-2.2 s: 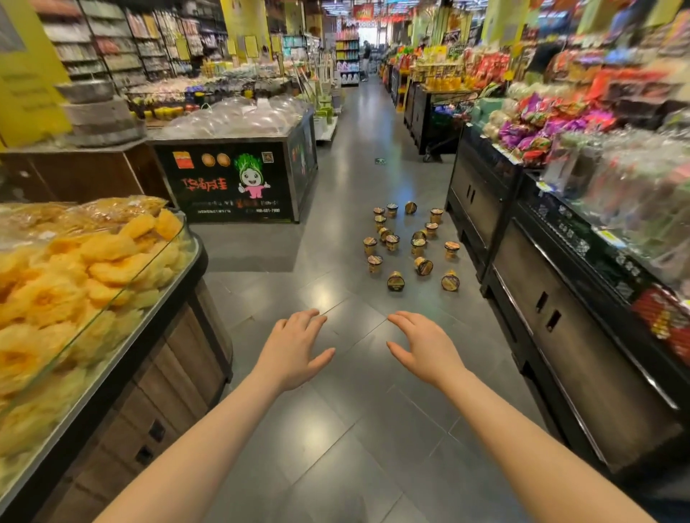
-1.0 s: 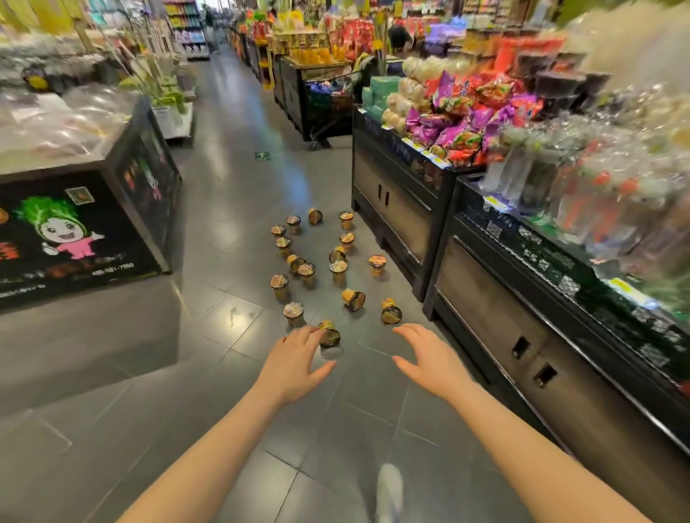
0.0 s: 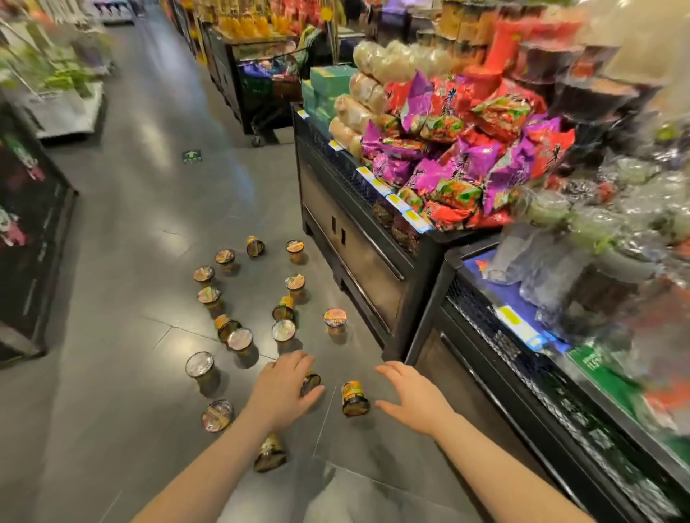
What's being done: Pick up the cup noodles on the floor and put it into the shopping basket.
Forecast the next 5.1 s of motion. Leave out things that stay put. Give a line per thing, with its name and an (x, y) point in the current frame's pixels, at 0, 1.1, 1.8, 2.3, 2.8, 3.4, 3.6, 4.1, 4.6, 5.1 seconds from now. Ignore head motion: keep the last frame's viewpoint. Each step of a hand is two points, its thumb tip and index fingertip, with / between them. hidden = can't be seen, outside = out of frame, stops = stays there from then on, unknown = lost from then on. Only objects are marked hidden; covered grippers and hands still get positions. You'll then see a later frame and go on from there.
yellow and black noodle cup with green label: (354, 398) (354, 398) (321, 402) (269, 428) (250, 503) (232, 496) (196, 463) (162, 356) (151, 355) (190, 447)
yellow and black noodle cup with green label: (270, 453) (270, 453) (270, 453) (270, 453) (270, 453) (255, 433) (250, 406) (233, 309) (237, 339) (301, 438)
left hand: (323, 385)/(314, 358) (323, 390)/(317, 389) (318, 415)/(301, 399) (269, 430)/(249, 421) (256, 502)/(226, 507) (241, 494)/(209, 499) (211, 449)/(174, 464) (172, 341)/(134, 346) (155, 353)/(130, 324) (196, 469)/(170, 406)
right hand: (375, 397)/(375, 361) (355, 391)/(346, 370) (327, 407)/(311, 388) (283, 426)/(258, 403) (272, 452)/(252, 430) (259, 439)/(240, 431) (237, 400)/(220, 387) (224, 308)/(217, 288) (218, 332)/(235, 308) (283, 440)/(303, 396)

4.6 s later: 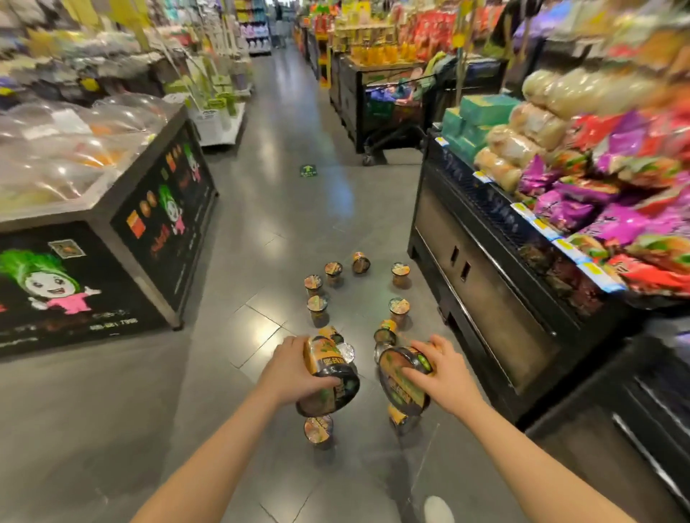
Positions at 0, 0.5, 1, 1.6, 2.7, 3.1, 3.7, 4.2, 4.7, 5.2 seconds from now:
yellow and black noodle cup with green label: (327, 374) (384, 514) outside hidden hidden hidden hidden hidden hidden hidden
yellow and black noodle cup with green label: (405, 377) outside outside hidden hidden hidden hidden hidden hidden hidden
left hand: (343, 379)/(311, 339) outside/(361, 442) outside unknown
right hand: (402, 371)/(408, 344) outside/(499, 474) outside unknown

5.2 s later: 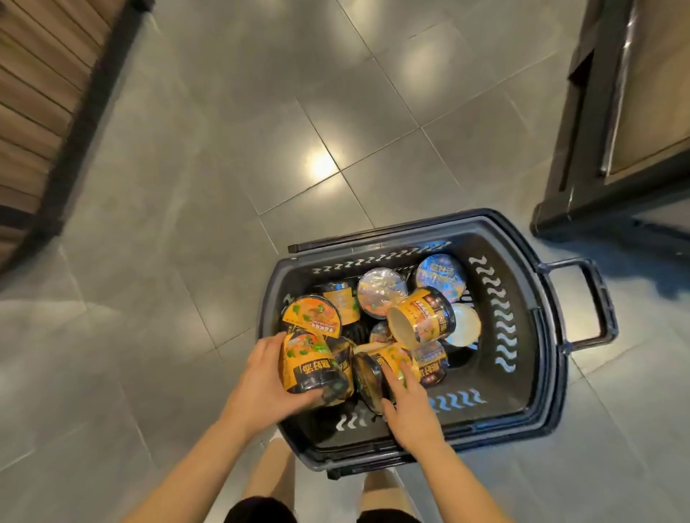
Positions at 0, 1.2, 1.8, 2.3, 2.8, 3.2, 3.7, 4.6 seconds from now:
yellow and black noodle cup with green label: (312, 364) (366, 311) (358, 318) (346, 390) hidden hidden hidden hidden
left hand: (326, 392)/(290, 329) (307, 356)/(251, 296) (302, 352)/(255, 299) (266, 293)/(224, 212) unknown
right hand: (383, 395)/(385, 360) (355, 328)/(382, 279) (362, 339)/(373, 295) (384, 271)/(388, 197) unknown

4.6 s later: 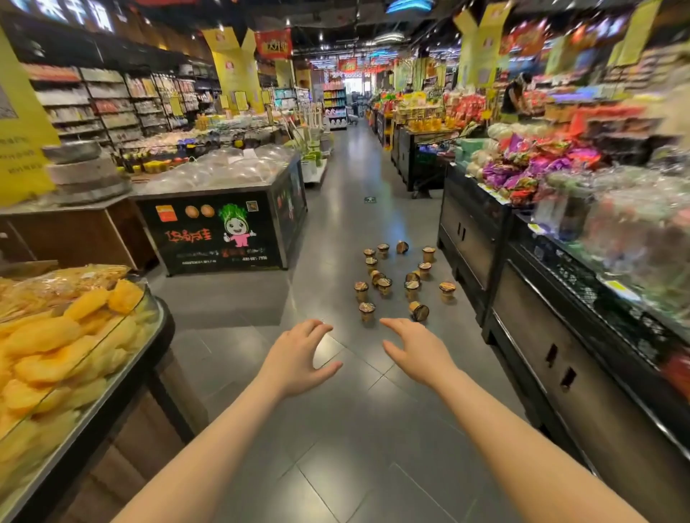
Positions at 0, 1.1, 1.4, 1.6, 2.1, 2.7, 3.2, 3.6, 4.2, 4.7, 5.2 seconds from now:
yellow and black noodle cup with barcode: (418, 312) (418, 312) (418, 312) (418, 312) (418, 312) (418, 312) (417, 311) (416, 317) (388, 304) (394, 281) (401, 230)
yellow noodle cup with black and orange lid: (367, 313) (367, 313) (367, 313) (367, 313) (367, 313) (367, 313) (367, 313) (367, 313) (368, 312) (367, 288) (375, 225)
left hand: (341, 363)/(330, 330) (405, 219)/(400, 209) (411, 218)/(408, 210) (409, 213)/(407, 206) (406, 207)/(403, 205) (404, 255)/(399, 259) (398, 294)/(393, 299) (391, 300)/(386, 304) (377, 309)/(366, 300) (375, 284)/(366, 279) (382, 216)/(370, 218)
right hand: (385, 337)/(381, 315) (425, 213)/(426, 204) (428, 212)/(430, 206) (423, 212)/(425, 207) (424, 212)/(427, 210) (421, 258)/(425, 261) (415, 301)/(418, 299) (408, 308)/(414, 305) (383, 297)/(384, 292) (388, 274)/(390, 270) (396, 222)/(397, 219)

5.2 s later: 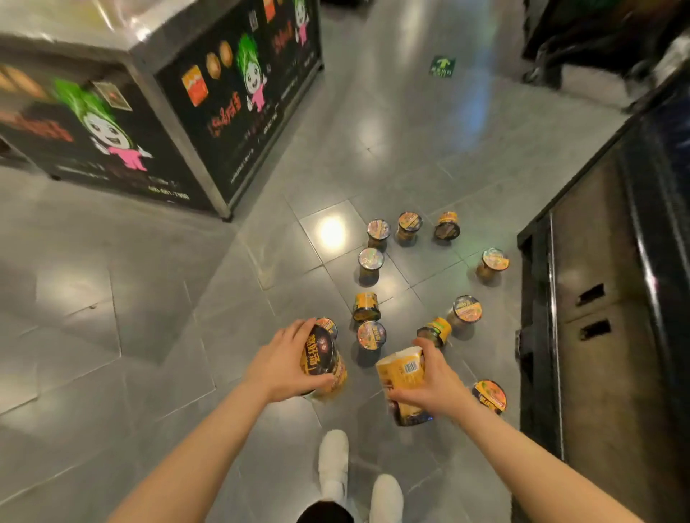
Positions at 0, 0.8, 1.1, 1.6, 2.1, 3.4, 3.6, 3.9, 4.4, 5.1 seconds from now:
yellow and black noodle cup with barcode: (405, 385) outside outside outside hidden hidden hidden hidden hidden hidden
yellow noodle cup with black and orange lid: (320, 359) outside outside outside hidden hidden hidden hidden hidden hidden
left hand: (335, 376)/(316, 315) outside/(324, 446) outside unknown
right hand: (387, 397)/(409, 343) outside outside unknown

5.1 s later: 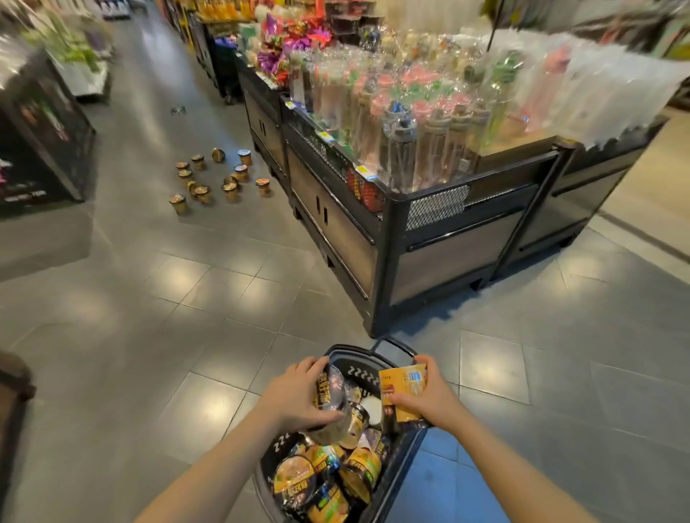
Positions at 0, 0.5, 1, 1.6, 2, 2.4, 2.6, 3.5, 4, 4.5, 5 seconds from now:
yellow and black noodle cup with barcode: (404, 397) (412, 370) (405, 384) (381, 444) (377, 444) (377, 446) (377, 447) (375, 451) (375, 451) (375, 451) hidden
yellow noodle cup with black and orange lid: (329, 401) (338, 365) (348, 414) (338, 468) (342, 464) (372, 406) (381, 393) (385, 417) (386, 417) (386, 417) hidden
left hand: (347, 413)/(328, 351) (355, 368)/(329, 323) (367, 404)/(319, 390) (354, 459)/(309, 454) (360, 454)/(317, 447) (385, 401)/(350, 388) (373, 386)/(356, 384) (383, 479)/(377, 459) (363, 417)/(346, 403) (315, 386)/(284, 372) outside/(107, 489)
right hand: (390, 403)/(412, 361) (397, 369)/(415, 330) (395, 383)/(393, 353) (376, 452)/(373, 415) (380, 447)/(362, 422) (381, 426)/(357, 391) (391, 410)/(372, 376) (410, 430)/(402, 416) (378, 393)/(366, 380) (331, 346)/(312, 328) (205, 453)/(185, 410)

